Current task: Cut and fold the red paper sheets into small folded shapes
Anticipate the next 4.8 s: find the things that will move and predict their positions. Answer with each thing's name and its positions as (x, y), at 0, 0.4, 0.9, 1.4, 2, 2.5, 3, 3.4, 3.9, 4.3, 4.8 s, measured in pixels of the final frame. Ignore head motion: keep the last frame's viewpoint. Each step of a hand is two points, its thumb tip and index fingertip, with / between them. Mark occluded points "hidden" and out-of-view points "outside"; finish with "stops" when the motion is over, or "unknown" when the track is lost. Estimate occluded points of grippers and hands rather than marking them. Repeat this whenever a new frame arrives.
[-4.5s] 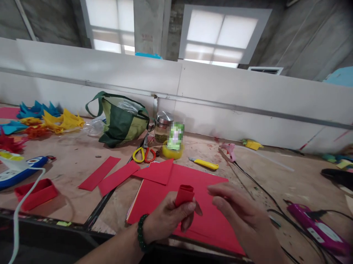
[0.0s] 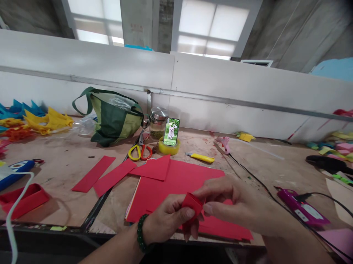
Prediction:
folded red paper piece: (191, 207) (191, 208) (191, 203) (192, 205) (193, 205) (187, 196) (187, 195) (184, 193) (183, 192) (181, 194) (182, 198)
left hand: (195, 210)/(200, 222) (192, 209)/(202, 221) (195, 205)/(201, 217) (200, 208)/(200, 222) (200, 209)/(203, 220) (192, 197)/(196, 211) (193, 196)/(197, 212) (188, 193)/(197, 204) (189, 194)/(196, 205) (190, 195)/(190, 213) (191, 192)/(194, 206)
right hand: (203, 207)/(191, 210) (201, 211)/(191, 209) (206, 202)/(192, 209) (200, 201)/(197, 209) (197, 196)/(199, 208) (196, 185)/(191, 191) (189, 192)/(194, 204) (188, 191)/(190, 198) (190, 186)/(188, 198) (183, 190)/(184, 195) (184, 176)/(182, 182)

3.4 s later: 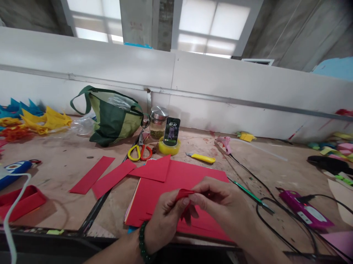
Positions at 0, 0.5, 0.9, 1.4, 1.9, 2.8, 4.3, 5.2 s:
folded red paper piece: (185, 197) (184, 196) (182, 197) (184, 201) (189, 204) (193, 194) (189, 204) (190, 201)
left hand: (190, 197)/(199, 208) (190, 197)/(198, 209) (191, 198)/(191, 217) (193, 196)/(196, 210) (180, 214)/(188, 202) outside/(192, 215) (197, 263)/(193, 213) (190, 231)/(193, 217)
right hand: (189, 195)/(191, 201) (191, 189)/(190, 202) (184, 193)/(185, 199) (186, 178)/(182, 185) (193, 187)/(191, 182) (190, 191)/(192, 180) (189, 195)/(192, 196) (171, 147)/(180, 139)

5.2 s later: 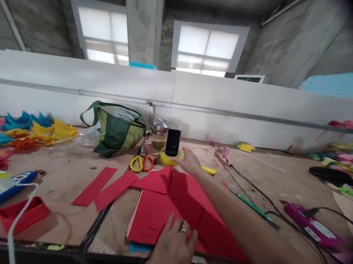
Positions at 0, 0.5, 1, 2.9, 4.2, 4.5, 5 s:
left hand: (194, 248)/(197, 232) (171, 145)/(169, 142) (170, 151)/(168, 147) (168, 150)/(167, 146) (196, 244)/(192, 212) (197, 246)/(189, 216) (195, 257)/(187, 210)

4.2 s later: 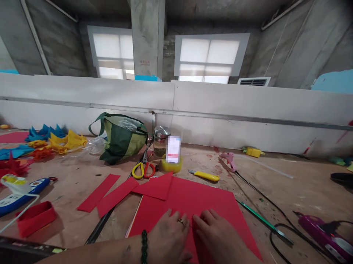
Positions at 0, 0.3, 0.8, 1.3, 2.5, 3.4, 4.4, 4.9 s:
left hand: (194, 257)/(191, 222) (194, 259)/(188, 225) outside/(186, 219) (174, 167)/(167, 154) (169, 159)/(167, 154) (168, 159)/(167, 154) unknown
right hand: (201, 229)/(196, 226) (203, 231)/(198, 231) (202, 232)/(197, 230) (188, 150)/(184, 136) (178, 156)/(179, 151) (174, 149)/(176, 144) (180, 156)/(174, 148) (177, 153)/(178, 149)

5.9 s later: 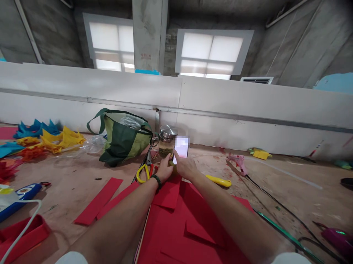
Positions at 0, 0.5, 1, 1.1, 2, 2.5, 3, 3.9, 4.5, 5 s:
right hand: (175, 164)/(177, 158) (180, 162)/(183, 156) (184, 158)/(186, 146) (183, 158)/(186, 149) (186, 158)/(187, 146) (181, 152)/(184, 148) (182, 168)/(183, 162) (182, 164)/(185, 156) (177, 167)/(178, 161) (190, 160)/(186, 152)

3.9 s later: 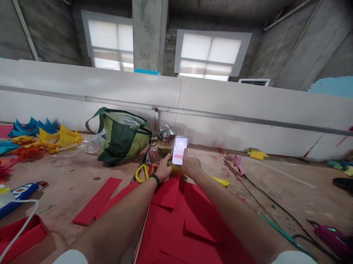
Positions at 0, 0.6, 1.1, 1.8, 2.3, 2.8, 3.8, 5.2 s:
folded red paper piece: (203, 230) (203, 230) (203, 230) (203, 230) (203, 230) (203, 230) (201, 256) (200, 251)
right hand: (181, 164)/(184, 156) (176, 167)/(177, 161) (189, 160)/(185, 152) (190, 157)/(185, 145) (186, 168)/(185, 160) (184, 150)/(185, 145) (215, 254)/(208, 251) (215, 255)/outside

